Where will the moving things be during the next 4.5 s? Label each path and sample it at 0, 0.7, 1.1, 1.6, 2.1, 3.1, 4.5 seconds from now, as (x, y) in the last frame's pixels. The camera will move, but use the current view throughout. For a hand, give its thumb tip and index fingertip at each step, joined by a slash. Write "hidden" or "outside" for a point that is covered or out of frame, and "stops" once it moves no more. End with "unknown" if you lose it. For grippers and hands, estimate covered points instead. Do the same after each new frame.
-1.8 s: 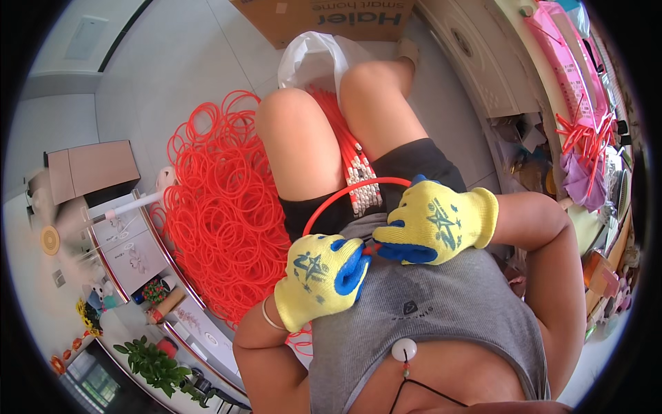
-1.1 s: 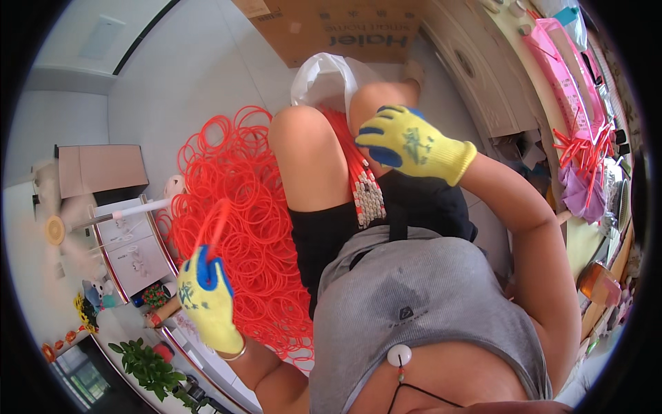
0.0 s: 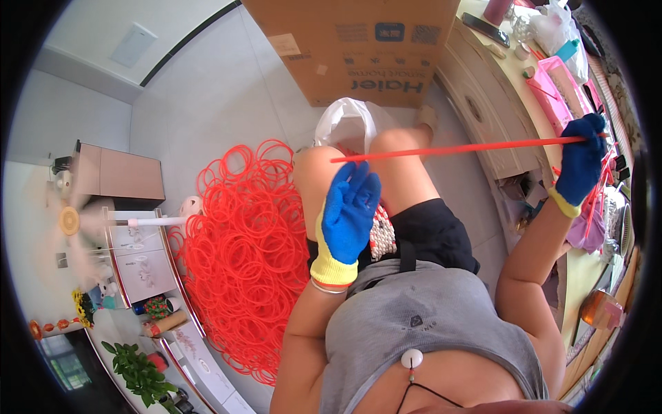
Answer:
red plastic tube: (471, 148) (410, 154) (367, 168) (393, 216) (385, 214) (382, 227) hidden
left hand: (332, 187)/(351, 165) (282, 181)/(288, 155) (237, 209)/(236, 183) (217, 295)/(236, 304) (369, 285)/(369, 275) (381, 285)/(383, 278) (286, 255)/(282, 242)
right hand: (599, 143)/(601, 127) (540, 134)/(541, 124) (494, 127)/(490, 114) (550, 142)/(544, 163) (419, 279)/(406, 265) (404, 288)/(394, 272) (387, 194)/(374, 180)

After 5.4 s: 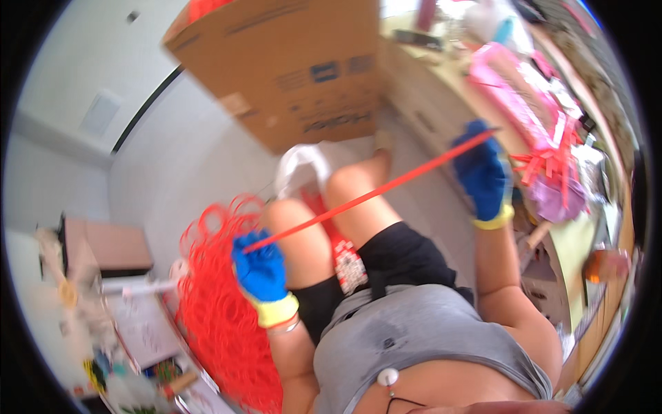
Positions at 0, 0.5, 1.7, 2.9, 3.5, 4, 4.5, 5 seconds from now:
red plastic tube: (370, 195) (381, 183) (324, 241) (344, 264) (338, 269) (319, 266) hidden hidden
left hand: (233, 254)/(237, 240) (239, 258)/(244, 242) (195, 288)/(225, 301) (345, 320)/(344, 309) (342, 319)/(343, 309) (329, 320)/(322, 310) (246, 339)/(235, 334) (318, 262)/(331, 243)
right hand: (498, 154)/(481, 125) (497, 140)/(464, 101) (456, 132)/(456, 127) (389, 305)/(370, 291) (384, 308)/(361, 295) (370, 299)/(340, 286) (351, 239)/(339, 235) (546, 79)/(543, 65)

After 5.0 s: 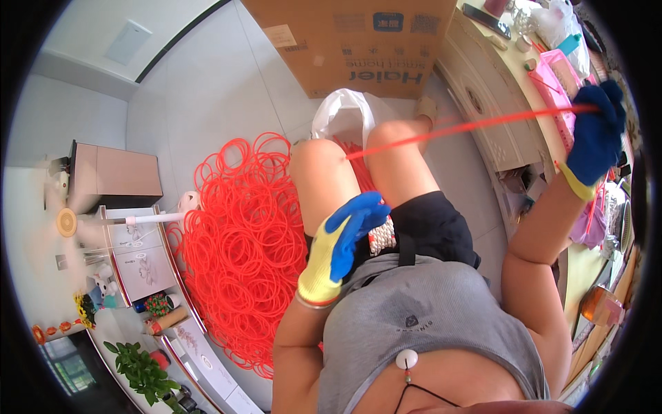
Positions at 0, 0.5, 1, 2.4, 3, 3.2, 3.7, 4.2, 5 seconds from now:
red plastic tube: (474, 125) (415, 149) (386, 198) (381, 221) (369, 227) (357, 222) hidden hidden hidden
red plastic tube: hidden hidden hidden hidden hidden hidden hidden (445, 105) (408, 159)
left hand: (355, 214)/(370, 196) (281, 177)/(289, 152) (210, 225)/(224, 233) (377, 281)/(382, 271) (370, 289)/(376, 276) (351, 287)/(354, 270) (238, 289)/(229, 280) (346, 239)/(348, 221) (279, 178)/(290, 155)
right hand: (609, 104)/(609, 90) (554, 136)/(553, 120) (524, 119)/(525, 121) (403, 283)/(390, 265) (407, 286)/(385, 268) (403, 271)/(376, 249) (383, 201)/(374, 191) (543, 76)/(525, 53) (538, 139)/(537, 126)

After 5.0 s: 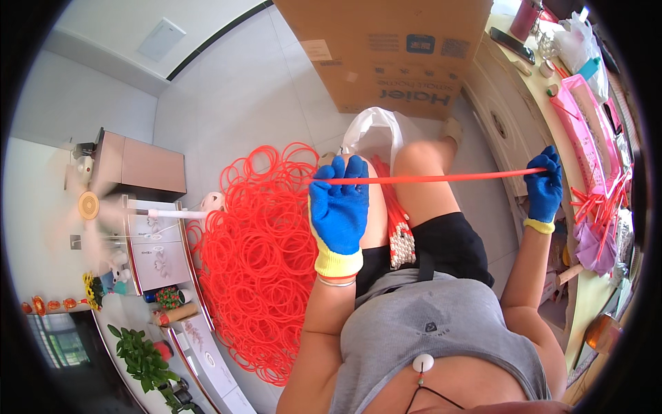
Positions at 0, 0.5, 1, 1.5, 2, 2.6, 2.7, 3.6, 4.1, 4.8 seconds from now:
red plastic tube: (432, 179) (418, 238) (400, 241) (402, 238) (394, 241) (249, 269) hidden hidden hidden hidden
red plastic tube: hidden hidden hidden hidden hidden hidden hidden (483, 149) (442, 178) (431, 233)
left hand: (311, 189)/(323, 168) (325, 329)/(340, 324) (387, 297)/(394, 282) (394, 291)/(402, 278) (387, 294)/(399, 278) (242, 289)/(231, 281) (248, 289)/(237, 281) (393, 244)/(405, 229) (321, 195)/(335, 173) (274, 285)/(292, 284)
right hand: (556, 164)/(555, 151) (557, 257)/(535, 255) (425, 293)/(415, 275) (423, 291)/(411, 275) (425, 291)/(407, 279) (410, 219)/(397, 208) (406, 218)/(395, 209) (604, 99)/(603, 105) (574, 155)/(571, 138) (564, 174)/(550, 192)

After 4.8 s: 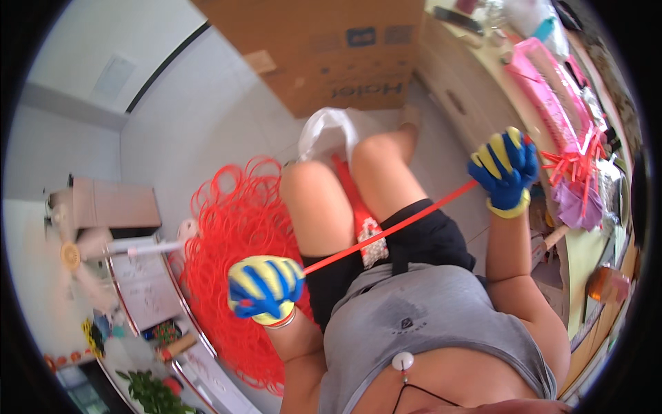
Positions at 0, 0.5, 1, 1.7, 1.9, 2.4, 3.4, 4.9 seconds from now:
red plastic tube: (387, 232) (365, 242) (367, 245) (375, 241) (371, 242) hidden hidden hidden
red plastic tube: hidden hidden hidden hidden hidden hidden (405, 168) (371, 236)
left hand: (245, 307)/(264, 303) (360, 293)/(359, 283) (364, 297)/(368, 287) (380, 295)/(382, 284) (372, 296)/(376, 279) (236, 303)/(229, 293) (288, 202)/(297, 177) (363, 291)/(367, 278)
right hand: (528, 142)/(516, 163) (402, 284)/(385, 268) (403, 290)/(384, 278) (409, 294)/(392, 279) (405, 291)/(385, 274) (370, 222)/(357, 218) (535, 129)/(526, 110) (411, 281)/(392, 261)

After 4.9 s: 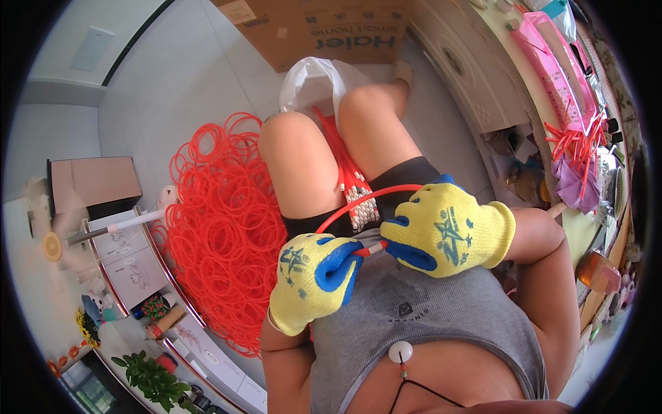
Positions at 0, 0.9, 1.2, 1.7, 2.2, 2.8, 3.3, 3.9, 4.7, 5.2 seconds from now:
red plastic tube: (362, 198) (237, 216) hidden hidden hidden hidden hidden hidden hidden hidden
red plastic tube: hidden hidden hidden hidden (458, 120) (362, 152) (378, 146) (363, 188) (361, 190) (353, 197)
left hand: (354, 262)/(358, 247) (231, 270)/(231, 260) (226, 272)/(217, 263) (301, 214)/(303, 199) (326, 168)/(349, 149) (184, 201)/(188, 202) (164, 221)/(190, 241) (344, 282)/(349, 263) (359, 258)/(362, 248) (358, 259)/(363, 242)
right hand: (407, 251)/(386, 227) (368, 171)/(346, 149) (355, 183)/(346, 182) (365, 179)/(350, 163) (604, 102)/(605, 90) (520, 76)/(517, 60) (513, 63)/(513, 57) (428, 262)/(410, 242) (401, 250)/(377, 237) (398, 254)/(376, 239)

